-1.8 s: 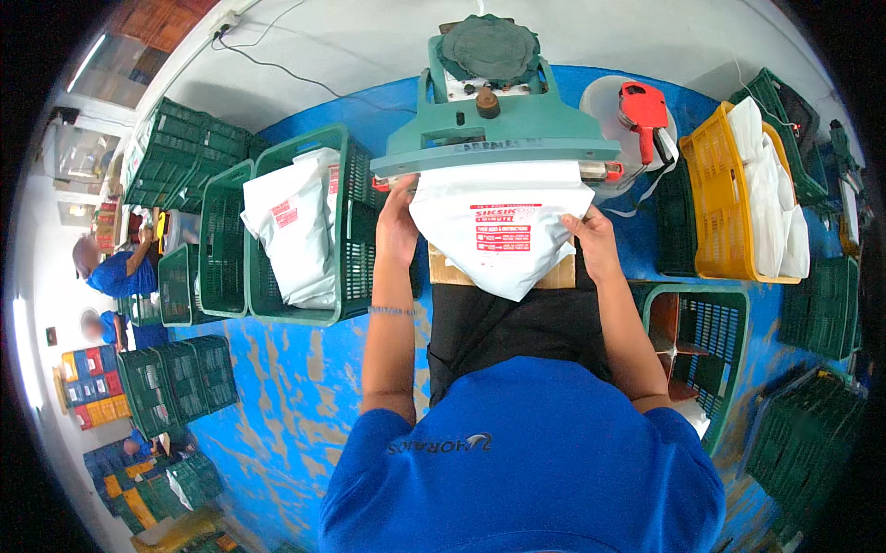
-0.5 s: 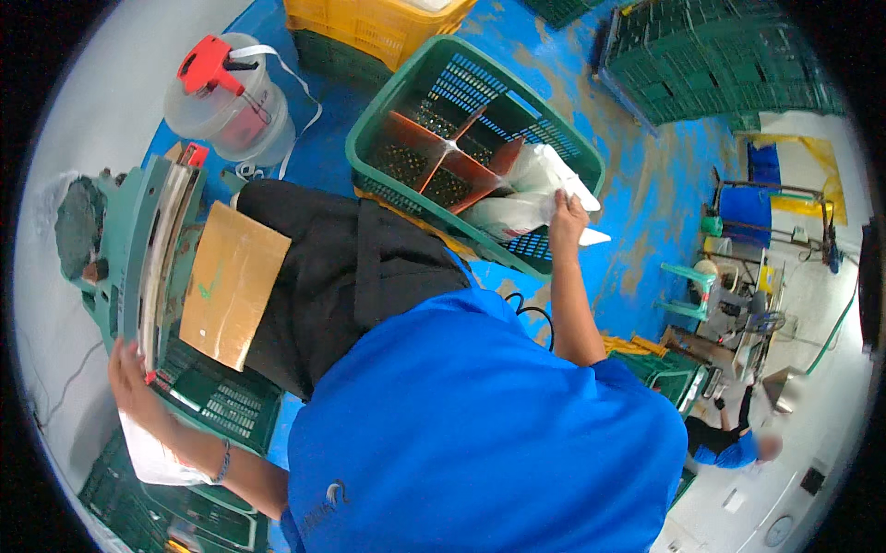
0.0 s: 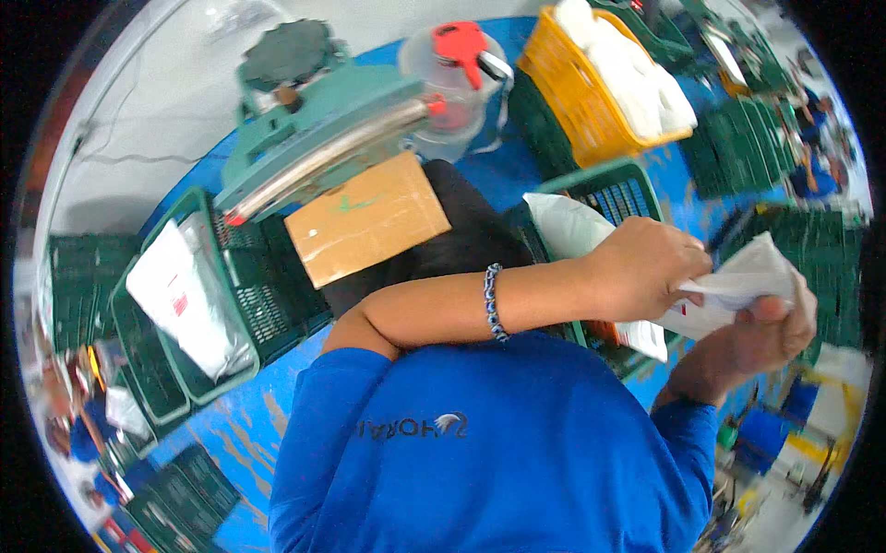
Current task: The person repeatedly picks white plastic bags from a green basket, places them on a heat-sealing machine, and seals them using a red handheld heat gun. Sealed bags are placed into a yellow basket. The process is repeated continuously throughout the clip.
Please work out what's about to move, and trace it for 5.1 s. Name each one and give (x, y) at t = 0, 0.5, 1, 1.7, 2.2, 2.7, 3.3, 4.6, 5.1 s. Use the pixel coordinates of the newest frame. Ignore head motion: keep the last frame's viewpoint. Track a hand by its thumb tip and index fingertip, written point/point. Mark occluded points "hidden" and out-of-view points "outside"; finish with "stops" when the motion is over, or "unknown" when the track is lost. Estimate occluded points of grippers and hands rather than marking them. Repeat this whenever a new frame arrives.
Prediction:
white bag with red print: (727, 293) (298, 120) (73, 214) (255, 173) (241, 165) (330, 211) (305, 190) (341, 209) (313, 166)
left hand: (680, 297)/(689, 278) (254, 150)/(249, 146) (149, 190)/(137, 207) (260, 174)/(252, 164) (238, 208)/(243, 203) (302, 238)/(306, 239) (254, 187)/(259, 183) (276, 206)/(286, 208) (273, 221)/(271, 215)
right hand: (746, 305)/(768, 259) (473, 111)/(468, 97) (442, 25)/(454, 26) (404, 90)/(402, 81) (434, 94)/(428, 102) (407, 178)/(407, 167) (395, 111)/(398, 111) (408, 127)/(409, 134) (409, 131)/(414, 134)

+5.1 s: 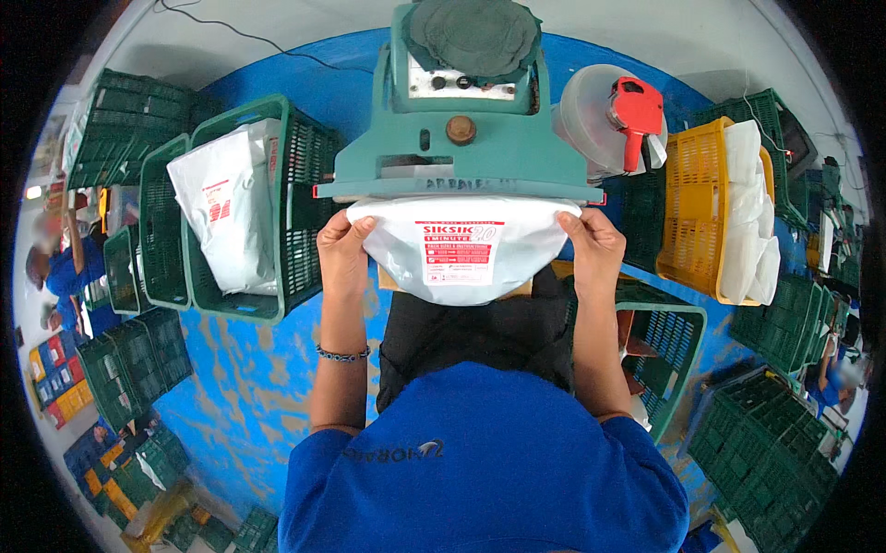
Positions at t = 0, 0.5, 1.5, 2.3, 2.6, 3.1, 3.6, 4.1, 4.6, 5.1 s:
red handheld label gun: (635, 111) (635, 109) (512, 315) (644, 120) (636, 117) stops
left hand: (368, 222)/(368, 210) (384, 244)/(383, 227) (382, 227)/(386, 218) (393, 255)/(393, 240) (384, 254)/(385, 239) (454, 291)/(437, 260) (454, 295)/(428, 261) (454, 297)/(434, 262) (454, 294)/(430, 259) (456, 296)/(434, 264)
right hand: (561, 216)/(562, 218) (643, 146)/(659, 145) (530, 359)/(542, 334) (626, 155)/(658, 154) (656, 207)/(629, 192) (490, 297)/(519, 253) (486, 297)/(513, 257) (486, 295)/(496, 269) stops

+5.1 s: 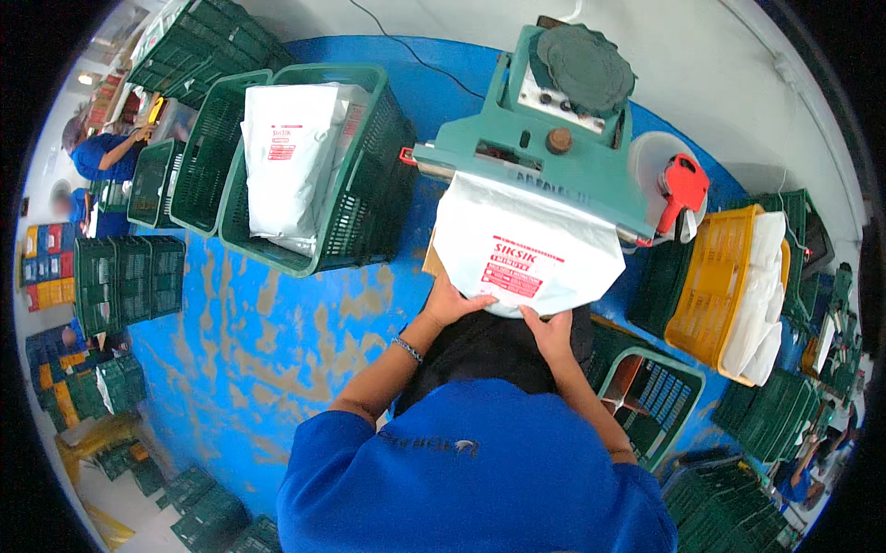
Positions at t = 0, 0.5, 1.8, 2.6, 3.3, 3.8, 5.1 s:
white bag with red print: (523, 249) (523, 255) (542, 281) (523, 266) (515, 242) stops
dark green cloth: (584, 68) (584, 68) (302, 191) (347, 101) (577, 55) stops
left hand: (495, 299)/(481, 265) (541, 72)/(544, 46) (305, 200)/(308, 193) (343, 111)/(351, 85) (423, 189)/(434, 192) (422, 197)/(430, 184) (428, 205)/(440, 201)
right hand: (522, 308)/(534, 286) (522, 310)/(541, 285) (530, 328)/(552, 310) (518, 315)/(538, 291) (520, 294)/(544, 265) (622, 223)/(618, 209) (579, 263)/(574, 249)

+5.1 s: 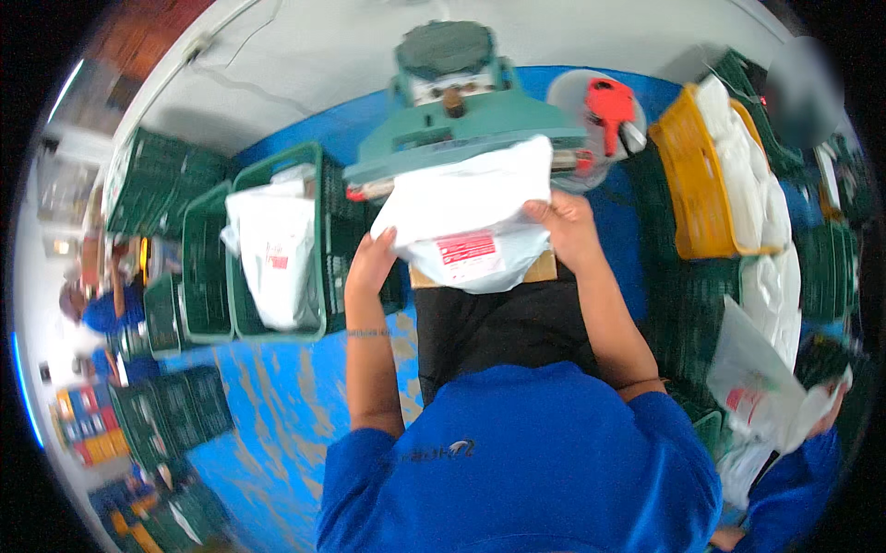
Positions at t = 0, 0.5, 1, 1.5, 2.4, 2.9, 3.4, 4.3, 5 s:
white bag with red print: (468, 218) (258, 226) (277, 238) stops
white bag with red print: (761, 387) (761, 387) (729, 437) (683, 232) (491, 212) (475, 208) (465, 207) (470, 182) (497, 228)
left hand: (387, 227)/(399, 222) (302, 196)/(298, 178) (376, 208)/(394, 190) (631, 286)/(631, 271) (387, 169)/(387, 175) (377, 254)/(373, 261) (340, 203)/(318, 201) (383, 228)/(383, 218) (436, 233)/(437, 234)
right hand: (521, 205)/(513, 197) (706, 399)/(735, 433) (784, 479)/(793, 483) (711, 290)/(735, 274) (607, 203)/(631, 129) (561, 149)/(564, 123) (586, 145)/(603, 125) (564, 166)/(554, 160) (544, 209)/(542, 210)

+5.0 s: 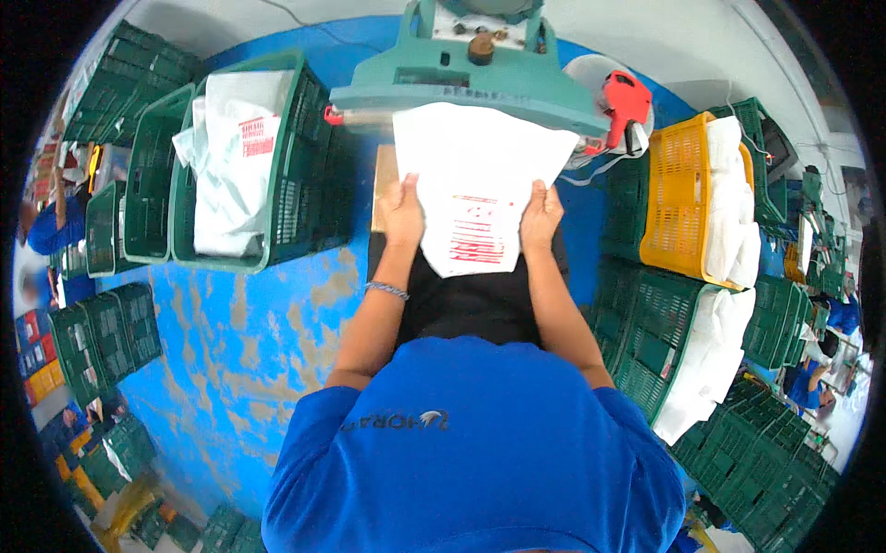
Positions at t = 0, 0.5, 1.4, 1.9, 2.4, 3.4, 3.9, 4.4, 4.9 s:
white bag with red print: (478, 187) (468, 173) (461, 197) (460, 169) (460, 179) (453, 182) (438, 182) (430, 158) (403, 163)
red handheld label gun: (626, 101) (626, 101) (626, 101) (626, 101) (640, 105) (663, 142) (612, 96) stops
left hand: (412, 178)/(411, 178) (373, 127)/(376, 124) (374, 136)/(384, 139) (369, 147)/(372, 138) (368, 148)/(372, 142) (369, 166)/(365, 151) (390, 196)/(378, 181) (382, 174)/(373, 168) (357, 188)/(357, 180)
right hand: (535, 182)/(530, 182) (559, 138)/(552, 135) (548, 150)/(540, 153) (614, 136)/(611, 140) (623, 141)/(625, 137) (631, 177)/(640, 169) (710, 163)/(675, 120) (547, 295)/(574, 269) (672, 358)/(673, 357)

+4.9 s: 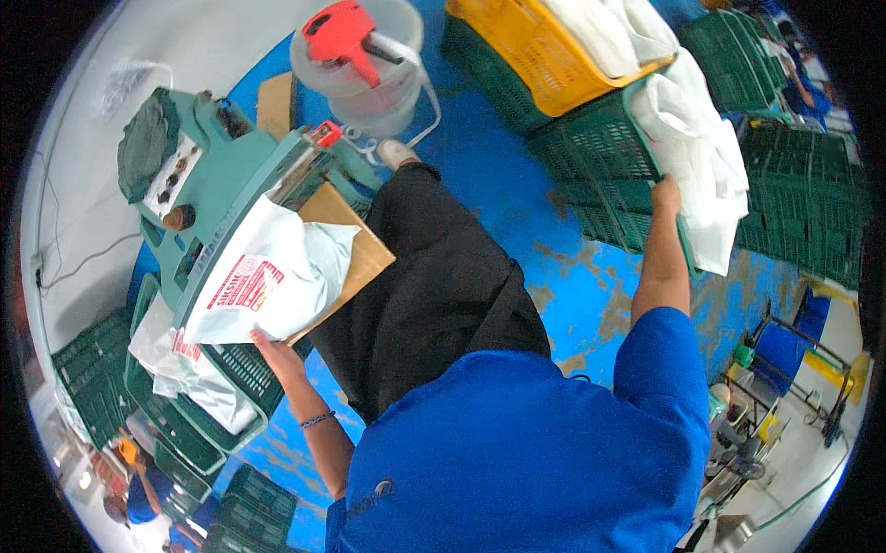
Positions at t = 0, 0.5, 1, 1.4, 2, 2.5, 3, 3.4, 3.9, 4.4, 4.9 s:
white bag with red print: (263, 276) (282, 300) (275, 283) (283, 277) (303, 276) (309, 265) (298, 264) (279, 270) (276, 269) (271, 280) (268, 283)
green crate of open white bags: (644, 166) (648, 178) (598, 207) (576, 230) (590, 202) stops
left hand: (250, 334)/(253, 317) (271, 349)/(266, 339) (267, 335)/(262, 327) (292, 333)/(260, 325) (316, 326)/(289, 312) (325, 325)/(293, 308) (319, 321)/(282, 306) (305, 321)/(268, 308) (305, 321)/(270, 309) (209, 335)/(210, 310) (199, 320)/(204, 302)
right hand: (662, 183)/(662, 181) (647, 209)/(652, 203) (593, 254)/(595, 245) (551, 292)/(555, 283) (352, 309)/(341, 236) (355, 302)/(342, 263) (348, 294)/(329, 264) (366, 213)/(349, 187) (304, 151)/(291, 150) (303, 221)/(299, 211) (297, 234)/(296, 227)

